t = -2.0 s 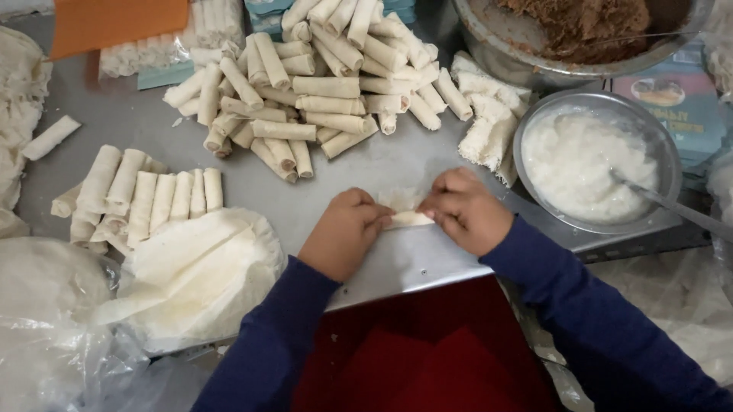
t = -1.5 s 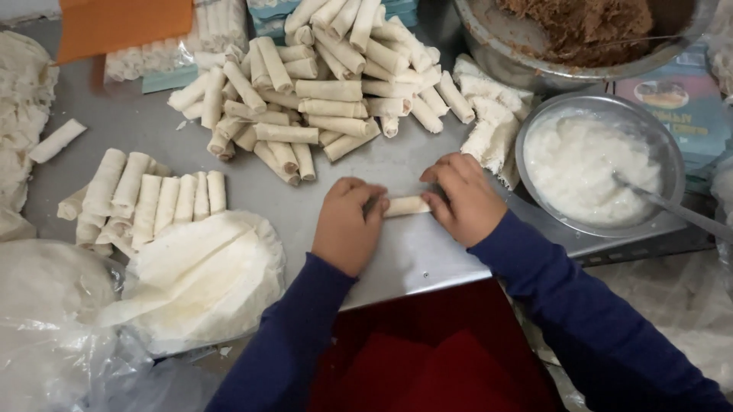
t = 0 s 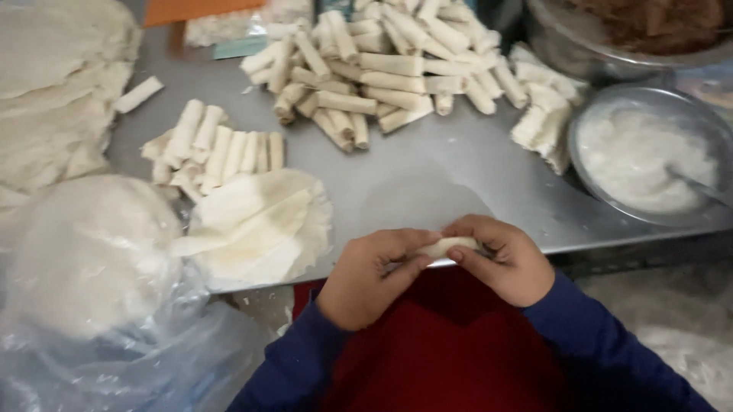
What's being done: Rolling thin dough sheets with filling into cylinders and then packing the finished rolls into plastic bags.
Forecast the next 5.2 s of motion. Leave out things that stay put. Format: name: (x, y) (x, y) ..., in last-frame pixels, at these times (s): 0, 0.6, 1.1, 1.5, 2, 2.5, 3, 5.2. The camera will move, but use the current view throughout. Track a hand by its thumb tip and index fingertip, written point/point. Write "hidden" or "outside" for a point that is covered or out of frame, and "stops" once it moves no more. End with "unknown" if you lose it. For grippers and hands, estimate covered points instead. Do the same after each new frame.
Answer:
filled dough roll: (447, 246) (144, 127) (155, 144) stops
torn dough sheet for a roll: (254, 227) (254, 227) (260, 217) (428, 297) (450, 181) (470, 216) (440, 208) (444, 209)
metal fork: (716, 33) (716, 33) (716, 33) (716, 33) (716, 33) (716, 33) (716, 33) outside
left hand: (428, 256)/(433, 234) (150, 145)/(127, 139) (284, 219)/(281, 213) (420, 271)/(419, 230) (433, 240)/(450, 218) (433, 265)/(441, 258) (440, 268)/(458, 256) unknown
right hand: (447, 252)/(447, 236) (442, 230)/(442, 221) (441, 229)/(441, 224) (455, 253)/(449, 249) (581, 225)/(608, 174) (587, 228)/(618, 178) (451, 197)/(459, 143) outside

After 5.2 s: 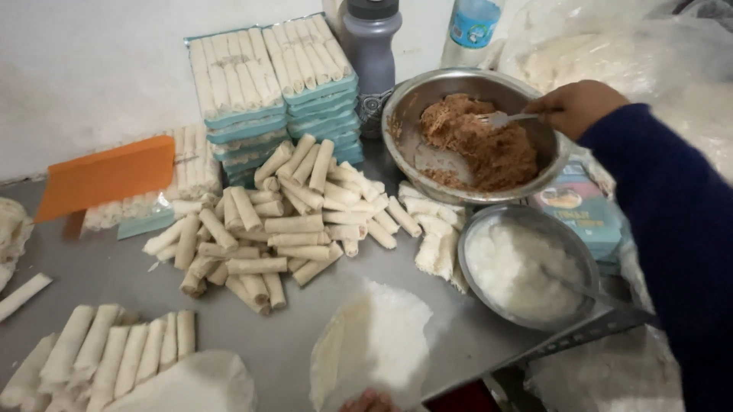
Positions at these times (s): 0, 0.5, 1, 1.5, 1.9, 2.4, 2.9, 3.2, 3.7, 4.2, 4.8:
torn dough sheet for a roll: (371, 349) (371, 349) (371, 349) (371, 349) (371, 349) (371, 349) (374, 344) (378, 324) (373, 329) (378, 350) (372, 350)
metal fork: (510, 118) (417, 357) (426, 359) (416, 345) (405, 336) (420, 362) (502, 235) (547, 167) stops
right hand: (540, 117)/(529, 112) (464, 357)/(434, 348) (489, 348)/(460, 342) (477, 354)/(446, 346) (463, 350)/(430, 335) (476, 383)/(445, 361) unknown

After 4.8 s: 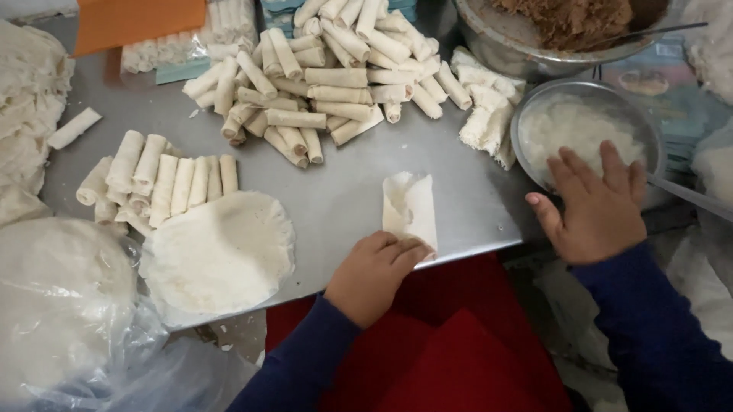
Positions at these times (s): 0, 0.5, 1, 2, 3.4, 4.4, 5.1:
torn dough sheet for a roll: (409, 214) (410, 215) (411, 219) (408, 220) (406, 203) (402, 192) (407, 162)
left hand: (401, 261)/(429, 249) (416, 268)/(427, 253) (413, 268)/(427, 253) (400, 258)/(413, 231) (396, 224)/(394, 207) (390, 191)/(398, 183) (397, 168)/(396, 150)
right hand: (530, 201)/(548, 161) (422, 213)/(410, 166) (404, 219)/(393, 179) (422, 262)/(416, 246) (421, 221)/(415, 211) (419, 191)/(414, 184) (412, 174)/(411, 155)

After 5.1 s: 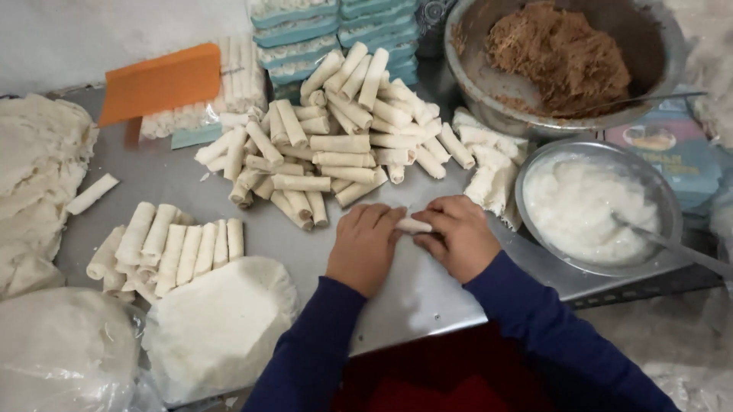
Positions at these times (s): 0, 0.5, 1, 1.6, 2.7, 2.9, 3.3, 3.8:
torn dough sheet for a roll: (412, 225) (413, 238) (118, 233) (112, 243) stops
round dough sheet for a roll: (220, 325) (220, 325) (220, 325) (242, 318) (480, 257) (456, 263) (416, 263) (412, 275)
thin half-round dough sheet: hidden hidden hidden hidden (202, 297) (204, 301) (184, 305) (184, 305)
left hand: (402, 230)/(402, 211) (395, 245)/(394, 235) (125, 241)/(100, 240) (291, 304)/(288, 297) (132, 320)/(115, 296) (159, 317)/(108, 296) (401, 335)/(397, 315) (431, 360)/(404, 348)
right hand: (418, 234)/(416, 216) (421, 241)/(411, 226) (419, 233)/(419, 220) (401, 253)/(401, 250) (517, 210)/(516, 195) (470, 226)/(467, 196) (515, 203)/(530, 174) (448, 249)/(458, 204)

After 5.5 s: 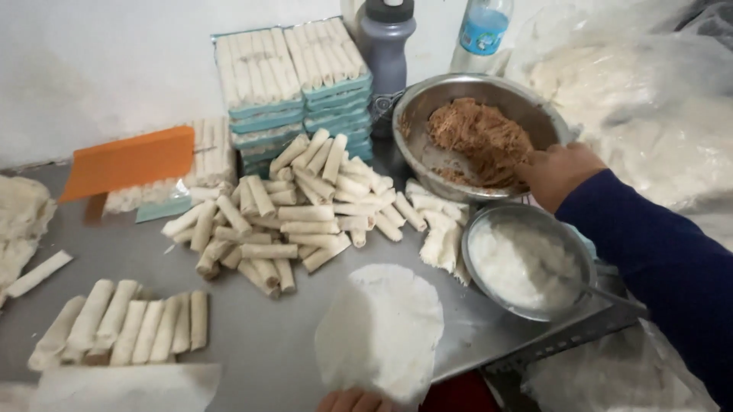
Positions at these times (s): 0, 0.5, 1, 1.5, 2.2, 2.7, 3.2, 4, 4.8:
round dough sheet for a roll: (379, 332) (379, 332) (379, 332) (379, 332) (379, 332) (379, 332) (379, 332) (385, 308) (392, 342)
metal fork: (518, 172) (550, 122) (515, 162) (430, 345) (405, 360) (396, 342) (418, 326) hidden hidden
right hand: (542, 167)/(543, 172) (582, 118)/(585, 128) (562, 158)/(539, 152) (504, 334)/(462, 330) (467, 355)/(435, 349) (453, 345)/(424, 340) (481, 345)/(451, 324) (398, 360)/(391, 348) (439, 388)/(422, 372)

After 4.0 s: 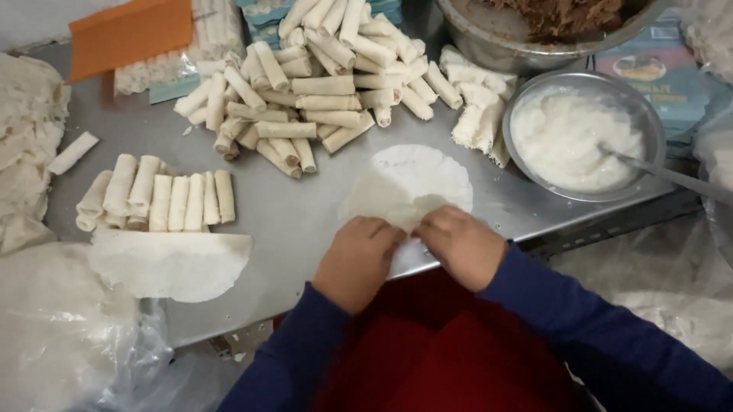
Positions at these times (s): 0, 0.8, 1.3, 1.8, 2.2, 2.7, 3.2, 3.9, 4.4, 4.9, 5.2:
round dough sheet for a roll: (409, 191) (415, 222) (407, 218) (408, 215) (410, 212) (407, 210) (403, 202) (403, 195) (401, 183) (413, 214) (417, 233)
left hand: (395, 238)/(397, 229) (378, 286)/(390, 263) (391, 272)/(399, 261) (393, 252)/(397, 242) (390, 244)/(392, 236) (394, 238)/(399, 226) (392, 225)/(395, 210) (388, 197)/(388, 194) (383, 198)/(390, 180) (397, 213)/(398, 200) (405, 222)/(406, 224)
right hand: (420, 242)/(414, 232) (461, 267)/(445, 251) (422, 279)/(411, 262) (420, 263)/(414, 252) (425, 244)/(429, 239) (420, 241)/(417, 226) (417, 224)/(415, 211) (419, 194)/(421, 191) (413, 187)/(413, 178) (418, 223)/(420, 204) (428, 237)/(415, 222)

